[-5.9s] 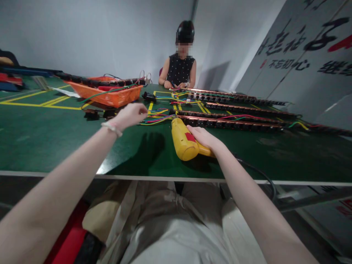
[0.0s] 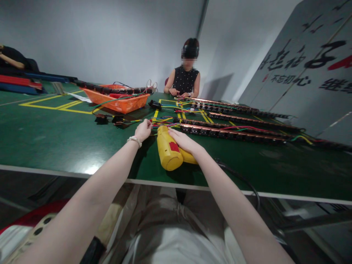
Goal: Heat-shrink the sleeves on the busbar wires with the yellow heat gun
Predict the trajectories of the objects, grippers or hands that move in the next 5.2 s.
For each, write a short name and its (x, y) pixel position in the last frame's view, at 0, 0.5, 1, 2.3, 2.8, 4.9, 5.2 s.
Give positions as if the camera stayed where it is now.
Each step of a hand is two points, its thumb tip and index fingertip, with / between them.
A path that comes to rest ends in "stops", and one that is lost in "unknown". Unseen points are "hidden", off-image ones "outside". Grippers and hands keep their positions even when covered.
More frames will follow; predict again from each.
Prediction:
yellow heat gun: (171, 150) (187, 147) (165, 150) (182, 148) (177, 150) (164, 153) (165, 153)
right hand: (169, 131)/(167, 127) (186, 130)/(183, 126) (163, 131)/(163, 127) (183, 130)/(181, 125) (177, 131)/(176, 126) unknown

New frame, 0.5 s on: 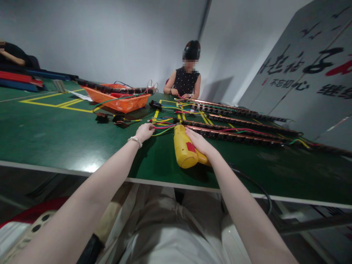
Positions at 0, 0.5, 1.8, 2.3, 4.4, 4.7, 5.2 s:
yellow heat gun: (187, 148) (165, 150) (182, 148) (177, 150) (165, 154) (165, 153) (169, 152)
right hand: (186, 130)/(184, 127) (164, 131)/(164, 127) (184, 130)/(182, 126) (177, 131)/(176, 127) unknown

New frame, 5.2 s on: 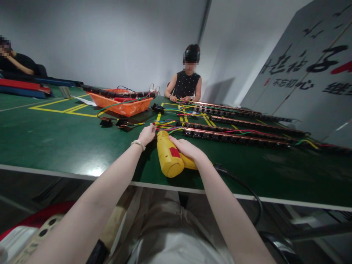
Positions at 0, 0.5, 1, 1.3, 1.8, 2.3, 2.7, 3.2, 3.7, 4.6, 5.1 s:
yellow heat gun: (171, 155) (188, 151) (182, 151) (168, 154) (168, 153) (167, 154) (171, 155) (188, 151) (185, 153) (162, 155) (174, 152)
right hand: (169, 136)/(170, 147) (187, 135)/(185, 146) (181, 134)/(183, 146) (168, 134)/(172, 147) (168, 135)/(171, 147) (168, 135)/(171, 147) (172, 135)/(175, 149) (188, 133)/(188, 145) (188, 134)/(187, 143) (169, 136)/(169, 144) (180, 139)/(180, 147)

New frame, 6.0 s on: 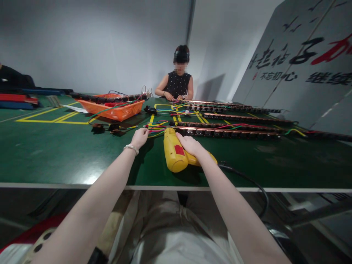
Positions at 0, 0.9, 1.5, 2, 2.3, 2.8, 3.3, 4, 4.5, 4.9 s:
yellow heat gun: (176, 151) (164, 154) (183, 149) (184, 151) (176, 153) (160, 156) (171, 153) (175, 151) (160, 156) (166, 154)
right hand: (176, 131)/(179, 143) (163, 135)/(167, 146) (184, 135)/(184, 144) (184, 136)/(185, 144) (178, 136)/(179, 144) (163, 138)/(164, 145) (172, 136)/(174, 145) (177, 135)/(178, 143) (163, 139)/(165, 145) (167, 138)/(170, 149)

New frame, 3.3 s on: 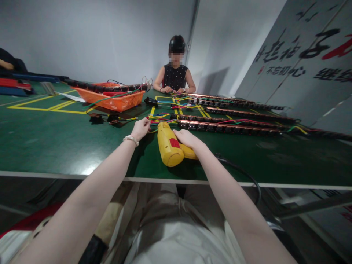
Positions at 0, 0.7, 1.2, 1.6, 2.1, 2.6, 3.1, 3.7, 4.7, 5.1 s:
yellow heat gun: (171, 146) (176, 144) (161, 148) (167, 147) (180, 142) (180, 142) (178, 143) (167, 147) (164, 143) (179, 140)
left hand: (150, 123)/(152, 125) (150, 124)/(152, 126) (150, 124)/(152, 126) (150, 123)/(151, 125) (151, 123)/(152, 126) (151, 125)/(151, 128) (149, 127)/(151, 125) (147, 120)/(144, 128) (145, 117)/(145, 125) (145, 116)/(146, 124)
right hand: (173, 129)/(175, 138) (179, 128)/(179, 136) (164, 131)/(166, 138) (168, 131)/(171, 142) (182, 127)/(183, 137) (181, 126)/(182, 137) (181, 128)/(181, 136) (170, 130)/(171, 139) (166, 128)/(168, 138) (182, 126)/(184, 134)

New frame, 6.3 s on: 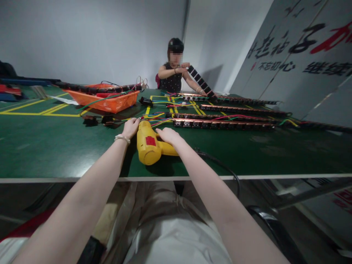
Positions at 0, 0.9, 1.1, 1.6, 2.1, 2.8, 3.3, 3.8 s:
yellow heat gun: (150, 144) (174, 137) (169, 141) (148, 144) (147, 144) (172, 138) (174, 138) (154, 144)
right hand: (155, 128)/(160, 134) (178, 124)/(182, 131) (173, 126)/(177, 135) (154, 127)/(159, 134) (151, 128)/(157, 135) (175, 125)/(179, 133) (176, 123)/(180, 133) (157, 127)/(162, 134)

